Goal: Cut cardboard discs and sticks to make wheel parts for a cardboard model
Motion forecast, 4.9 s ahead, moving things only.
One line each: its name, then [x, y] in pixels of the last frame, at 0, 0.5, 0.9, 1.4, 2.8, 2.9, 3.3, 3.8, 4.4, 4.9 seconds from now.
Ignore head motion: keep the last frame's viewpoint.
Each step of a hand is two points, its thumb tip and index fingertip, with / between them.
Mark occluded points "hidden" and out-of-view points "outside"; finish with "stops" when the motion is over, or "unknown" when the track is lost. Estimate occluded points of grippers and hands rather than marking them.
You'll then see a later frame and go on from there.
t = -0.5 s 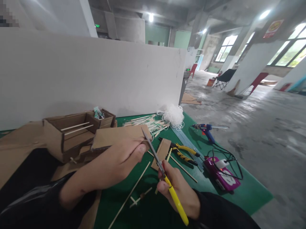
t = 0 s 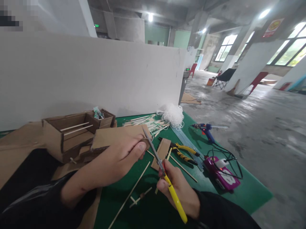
left hand: [145, 142]/[139, 160] [147, 145]/[148, 153] [145, 143]/[142, 156] [142, 143]/[142, 154] [146, 143]/[149, 151] [146, 143]/[148, 151] [145, 142]/[145, 153] [146, 142]/[148, 152] [148, 143]/[147, 155] [146, 143]/[147, 156]

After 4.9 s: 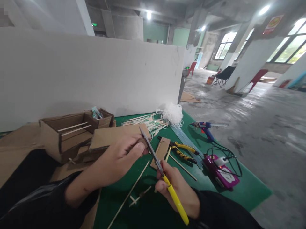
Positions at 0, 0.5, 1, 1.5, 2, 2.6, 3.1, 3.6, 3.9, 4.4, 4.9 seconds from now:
left hand: [144, 142]/[145, 156] [144, 142]/[146, 155] [146, 144]/[143, 157] [146, 148]/[145, 159] [144, 143]/[139, 157] [142, 143]/[138, 144] [143, 145]/[138, 147] stops
right hand: [156, 186]/[160, 181] [157, 187]/[160, 181] [156, 181]/[156, 178] [157, 183]/[159, 180] [154, 182]/[160, 180] [160, 183]/[156, 181] stops

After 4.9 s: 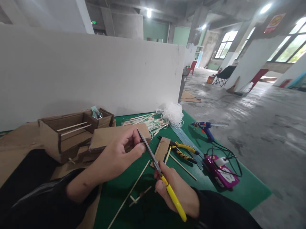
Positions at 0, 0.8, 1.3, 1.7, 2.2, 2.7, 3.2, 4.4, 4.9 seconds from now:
small cardboard disc: [142, 143] [143, 143] [144, 143] [145, 145] [145, 145] [146, 145] [143, 150] [144, 147] [144, 147]
left hand: [142, 143]/[136, 147] [143, 142]/[137, 147] [144, 143]/[139, 147] [146, 145]/[140, 148] [146, 145]/[141, 147] [145, 147]/[144, 148] [142, 151]/[143, 149] [147, 145]/[143, 150] [146, 145]/[141, 149]
right hand: [153, 182]/[156, 180] [153, 185]/[155, 181] [154, 183]/[155, 179] [154, 183]/[155, 179] [153, 184]/[155, 175] [149, 188]/[153, 165] [154, 177]/[159, 165] [154, 180]/[158, 172] [152, 183]/[159, 174]

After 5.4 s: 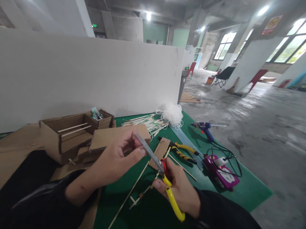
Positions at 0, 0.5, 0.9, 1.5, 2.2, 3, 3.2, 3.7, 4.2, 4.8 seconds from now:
yellow and red handled scissors: [164, 175] [165, 174] [165, 173] [178, 166] [191, 158] [182, 165] [182, 175] [171, 180] stops
left hand: [145, 147]/[141, 149] [145, 151]/[142, 153] [144, 150]/[142, 153] [147, 152]/[143, 154] [151, 161]/[152, 163] [148, 174]/[149, 169] [147, 175]/[149, 169] [141, 167]/[140, 174] [141, 178]/[142, 174] [139, 172]/[140, 175]
right hand: [151, 183]/[161, 177] [149, 184]/[161, 175] [150, 183]/[163, 175] [165, 167]/[171, 171] [179, 154]/[183, 160] [178, 169]/[182, 164] [183, 182]/[183, 173] [166, 162]/[165, 163] [152, 148]/[152, 143] [155, 146]/[156, 141]

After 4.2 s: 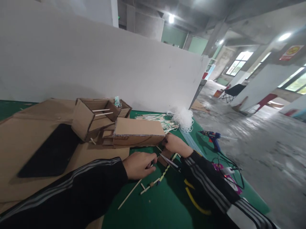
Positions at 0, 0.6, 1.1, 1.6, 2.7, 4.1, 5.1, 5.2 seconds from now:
small cardboard disc: hidden hidden hidden hidden hidden [174, 126] [139, 108] [154, 124]
left hand: [153, 168]/[154, 165] [152, 162]/[153, 165] [151, 163]/[154, 165] [152, 166]/[154, 165] [157, 165]/[154, 164] [156, 169]/[154, 170] [157, 165]/[158, 165] [155, 160]/[161, 158]
right hand: [162, 144]/[163, 140] [166, 143]/[167, 138] [162, 142]/[163, 138] [162, 141]/[163, 137] [161, 141]/[162, 136] [167, 125]/[166, 125] [138, 109]/[138, 114] [153, 124]/[151, 127]

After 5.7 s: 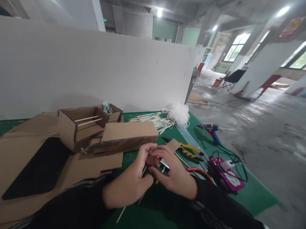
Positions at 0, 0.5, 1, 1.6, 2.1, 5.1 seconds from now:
small cardboard disc: [151, 160] [160, 159] [158, 156] [153, 157] [150, 153] [146, 158]
left hand: [150, 176]/[158, 147] [156, 162]/[160, 155] [154, 156]/[152, 155] [156, 156]/[150, 158] [154, 153]/[153, 151] [153, 159]/[141, 157]
right hand: [152, 169]/[149, 157] [157, 166]/[164, 158] [161, 162]/[155, 150] [174, 166]/[170, 160] [199, 188]/[192, 180] unknown

